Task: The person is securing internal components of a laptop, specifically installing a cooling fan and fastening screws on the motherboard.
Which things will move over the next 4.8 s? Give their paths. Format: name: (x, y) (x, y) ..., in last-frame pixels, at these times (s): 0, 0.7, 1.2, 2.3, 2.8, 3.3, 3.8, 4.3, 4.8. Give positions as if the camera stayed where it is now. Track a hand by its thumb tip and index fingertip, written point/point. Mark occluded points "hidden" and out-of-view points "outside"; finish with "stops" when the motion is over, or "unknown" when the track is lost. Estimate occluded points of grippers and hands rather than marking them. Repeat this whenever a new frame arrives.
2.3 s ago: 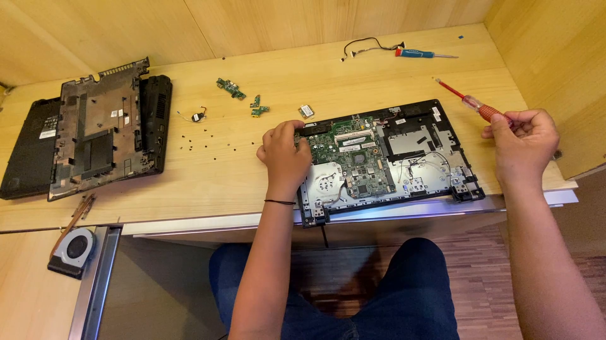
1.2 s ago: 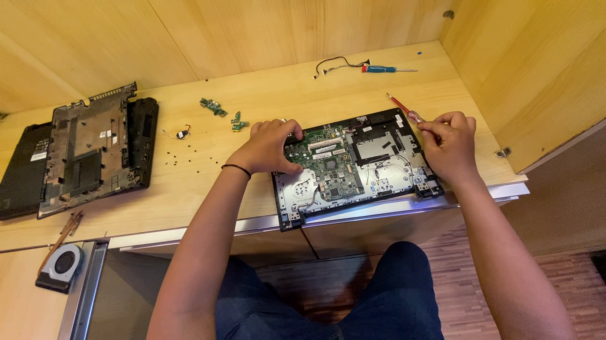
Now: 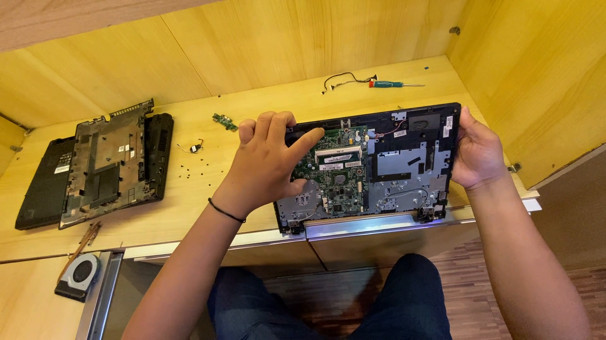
black laptop with exposed motherboard: (365, 170) (366, 158) (361, 170) (356, 185) (347, 195) (347, 208) (342, 211) (341, 205) (345, 203)
left hand: (298, 182)/(317, 134) (286, 149)/(318, 138) (282, 169)/(309, 150) (278, 182)/(301, 170) (297, 224)/(302, 219) (296, 293)/(306, 283) (305, 295)/(311, 295) (299, 290)/(309, 287) (298, 290)/(297, 235)
right hand: (462, 109)/(431, 103) (487, 109)/(446, 112) (453, 145)/(433, 150) (408, 156)/(420, 174) (411, 148)/(423, 154) (415, 132)/(418, 137) (410, 126)/(416, 138) (404, 107)/(414, 120) (400, 119)/(405, 129)

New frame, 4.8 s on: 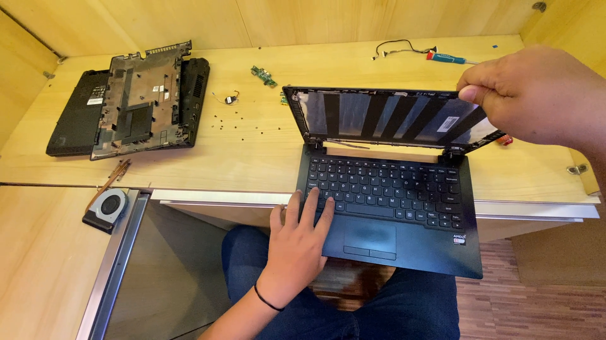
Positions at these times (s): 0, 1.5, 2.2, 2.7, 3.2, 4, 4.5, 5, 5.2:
black laptop with exposed motherboard: (388, 175) (392, 175) (390, 169) (372, 148) (374, 118) (379, 125) (381, 137) stops
left hand: (321, 255)/(332, 200) (307, 245)/(324, 217) (323, 220)/(307, 195) (340, 162)/(294, 116) (285, 113)/(290, 111) (301, 125)/(302, 114) (303, 136)/(304, 145) (259, 90)/(266, 82) (281, 103)/(290, 88)
right hand: (473, 90)/(474, 104) (467, 92)/(471, 103) (467, 124)/(446, 127) (449, 170)/(442, 159) (478, 111)/(453, 98) (452, 110)/(454, 105) (459, 119)/(454, 127) (470, 116)/(462, 114) (472, 115)/(461, 114)

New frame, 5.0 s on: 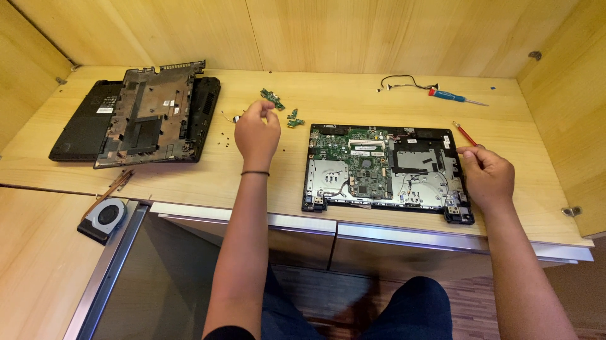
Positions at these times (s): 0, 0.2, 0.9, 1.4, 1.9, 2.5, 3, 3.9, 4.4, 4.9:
small green circuit board: (295, 123) (297, 122) (254, 109) (286, 128) stops
cooling fan with copper heat pipe: (107, 215) (107, 215) (107, 215) (107, 215) (107, 215) (114, 214) (187, 223) (322, 176) (328, 176) (328, 176)
left hand: (267, 115)/(274, 108) (287, 128)/(296, 114) (260, 117)/(253, 103) (276, 138)/(284, 130) (201, 152)/(204, 144) (126, 230)/(102, 210) (190, 250)/(174, 213) (316, 199)/(321, 167) (318, 191)/(324, 172) (315, 193)/(321, 174)
right hand: (468, 154)/(460, 151) (470, 154)/(460, 152) (474, 152)/(464, 151) (475, 153)/(466, 150) (476, 151)/(466, 149) (472, 161)/(462, 156) (472, 161)/(462, 156) (471, 161)/(461, 156) (469, 160)/(460, 156) (356, 199)/(347, 195)

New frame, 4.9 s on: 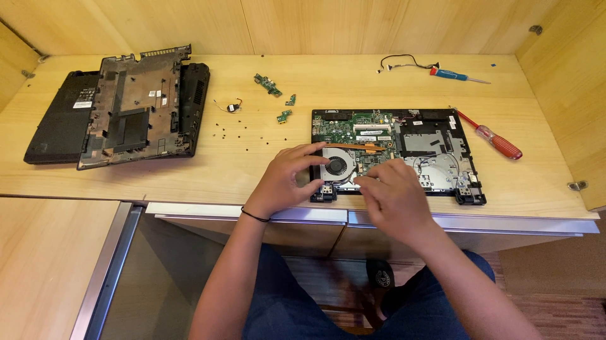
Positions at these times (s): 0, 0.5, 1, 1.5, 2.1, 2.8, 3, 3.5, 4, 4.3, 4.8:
left hand: (323, 183)/(328, 164) (324, 181)/(327, 164) (327, 182)/(329, 168) (325, 181)/(329, 164) (326, 181)/(329, 170) (325, 181)/(332, 175) (325, 180)/(333, 175) (324, 180)/(332, 177) (325, 178)/(330, 173) stops
right hand: (366, 187)/(356, 183) (342, 185)/(339, 187) (353, 184)/(345, 187) (349, 191)/(341, 183) (345, 188)/(346, 187) (355, 183)/(350, 185) (355, 181)/(351, 184) (349, 186)/(346, 183) (350, 187)/(350, 185) (358, 182)/(351, 181) (346, 187)/(346, 182)

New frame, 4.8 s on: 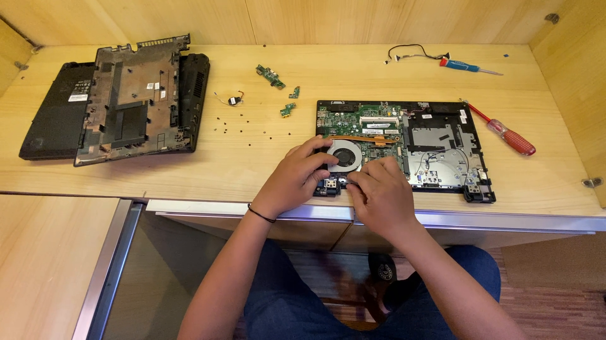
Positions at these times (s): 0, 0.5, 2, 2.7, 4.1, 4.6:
right hand: (350, 184)/(351, 178) (351, 183)/(352, 179) (379, 173)/(372, 170) (363, 173)/(356, 165) (365, 175)/(355, 170) (363, 179)/(353, 172)

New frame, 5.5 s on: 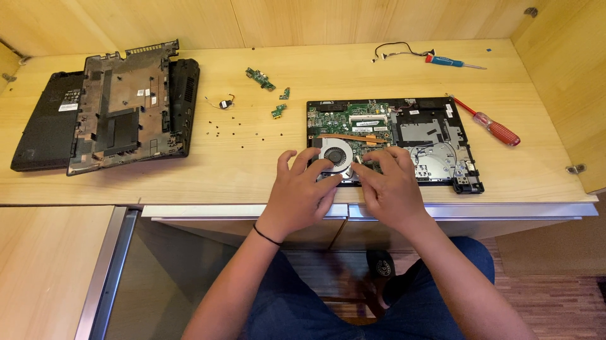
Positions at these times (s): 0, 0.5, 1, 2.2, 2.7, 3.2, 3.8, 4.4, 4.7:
left hand: (333, 189)/(339, 182) (337, 179)/(335, 178) (337, 175)/(332, 168) (347, 167)/(348, 154) (348, 167)/(350, 158) (351, 166)/(353, 155) (344, 162)/(350, 157) (345, 167)/(348, 155) (348, 167)/(348, 157)
right hand: (365, 174)/(353, 169) (362, 166)/(354, 159) (357, 160)/(355, 153) (367, 166)/(352, 158) (385, 161)/(370, 155) (410, 162)/(399, 151) (414, 161)/(403, 153) stops

